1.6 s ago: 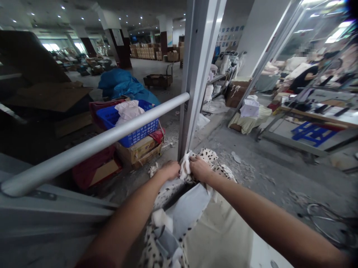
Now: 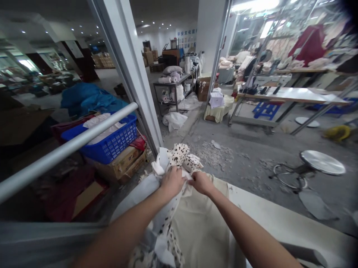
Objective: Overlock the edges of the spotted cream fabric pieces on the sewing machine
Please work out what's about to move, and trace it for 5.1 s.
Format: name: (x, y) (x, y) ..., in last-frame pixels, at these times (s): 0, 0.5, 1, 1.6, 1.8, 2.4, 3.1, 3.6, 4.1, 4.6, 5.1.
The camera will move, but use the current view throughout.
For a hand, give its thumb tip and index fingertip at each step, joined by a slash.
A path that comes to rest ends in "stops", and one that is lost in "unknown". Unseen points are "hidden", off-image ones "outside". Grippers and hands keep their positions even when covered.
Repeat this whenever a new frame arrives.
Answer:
bundle of spotted cream fabric with grey panels and white ties: (163, 208) (164, 202) (164, 202) (161, 202) (160, 200) (157, 199) (158, 196) (156, 199) (157, 205) (151, 214) (150, 213)
left hand: (185, 180)/(182, 176) (169, 172)/(168, 176) (121, 134)/(121, 136) (184, 195)/(188, 182) (179, 193)/(187, 183) (179, 193)/(182, 185) (178, 189)/(182, 180) (178, 190)/(182, 180) (177, 197)/(182, 186) outside (151, 260)/(152, 255)
right hand: (189, 181)/(191, 181) (186, 178)/(186, 176) (182, 172)/(185, 172) (190, 181)/(187, 176) (187, 181)/(185, 174) (181, 171)/(183, 174) (181, 171)/(182, 175) (187, 179)/(187, 178) (186, 182)/(189, 183) (153, 236)/(152, 233) (151, 227)/(145, 219)

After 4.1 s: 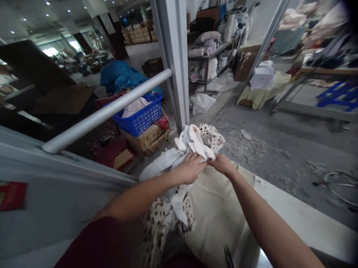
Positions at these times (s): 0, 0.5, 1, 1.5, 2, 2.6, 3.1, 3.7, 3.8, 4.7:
bundle of spotted cream fabric with grey panels and white ties: (178, 175) (174, 180) (172, 179) (173, 177) (173, 179) (172, 179) (170, 184) (175, 180) (176, 180) (175, 182)
left hand: (198, 172)/(205, 164) (163, 223)/(161, 216) (171, 212)/(172, 209) (154, 234)/(154, 243) (150, 201)/(155, 200) (165, 198)/(163, 199) (84, 213)/(89, 229) (159, 228)/(155, 203) (161, 226)/(156, 206) (130, 248)/(135, 228)
right hand: (209, 161)/(212, 163) (175, 196)/(174, 193) (172, 189)/(168, 182) (169, 192)/(166, 180) (162, 204)/(157, 198) (173, 183)/(172, 186) (170, 192)/(175, 195) (174, 206)/(170, 204) (174, 208)/(170, 205) (176, 196)/(175, 196)

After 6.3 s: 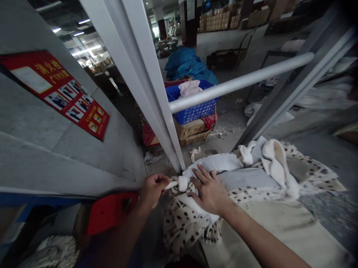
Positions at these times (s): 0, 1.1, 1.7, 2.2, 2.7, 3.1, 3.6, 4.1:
right hand: (190, 192)/(191, 179) (191, 194)/(191, 183) (191, 193)/(190, 183) (191, 192)/(190, 182) (191, 191)/(190, 181) (191, 191)/(190, 180) (195, 188)/(190, 177) (196, 173)/(199, 174)

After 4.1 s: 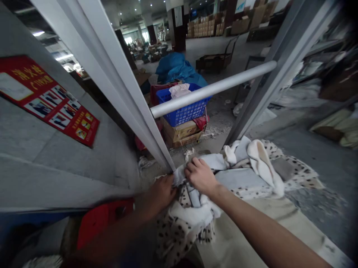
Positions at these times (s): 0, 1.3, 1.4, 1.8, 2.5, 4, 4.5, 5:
bundle of spotted cream fabric with grey panels and white ties: (224, 185) (220, 181) (220, 181) (217, 180) (216, 179) (228, 194) (223, 179) (228, 173)
left hand: (174, 188)/(175, 180) (202, 203)/(207, 199) (198, 194)/(206, 195) (198, 193)/(199, 190) (196, 183)/(193, 189) (243, 220)/(263, 215) (281, 192)/(277, 168) (266, 173)/(269, 161)
right hand: (186, 175)/(189, 175) (214, 192)/(210, 190) (213, 189)/(209, 186) (219, 182)/(215, 182) (227, 170)/(223, 171) (286, 214)/(269, 203) (263, 181)/(253, 179) (264, 179)/(251, 176)

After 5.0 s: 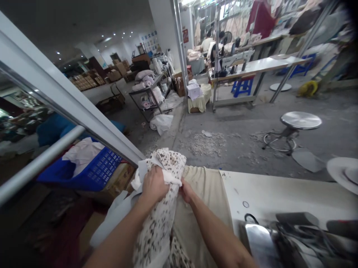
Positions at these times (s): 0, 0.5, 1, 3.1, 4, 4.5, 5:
bundle of spotted cream fabric with grey panels and white ties: (154, 205) (153, 213) (150, 219) hidden hidden hidden hidden
left hand: (165, 182)/(161, 172) (161, 181)/(160, 172) (168, 199)/(172, 179) unknown
right hand: (180, 175)/(175, 181) (176, 178)/(175, 177) (177, 176)/(179, 175) unknown

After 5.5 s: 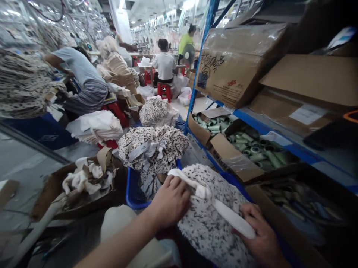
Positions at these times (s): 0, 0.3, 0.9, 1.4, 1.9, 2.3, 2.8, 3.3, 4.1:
round spotted fabric bundle tied with a white strip: (213, 212) (203, 218) (184, 195) (165, 194) (174, 193) (178, 195) (177, 201) (173, 203) (168, 198)
left hand: (193, 203)/(189, 198) (185, 208)/(186, 210) (192, 253)/(191, 196) (198, 240)/(193, 229) (179, 216)/(186, 196) (175, 202)/(176, 197) (183, 220)/(185, 199) (180, 230)/(187, 213) (177, 233)/(183, 209)
right hand: (232, 224)/(244, 231) (230, 214)/(237, 224) (212, 191)/(217, 201) unknown

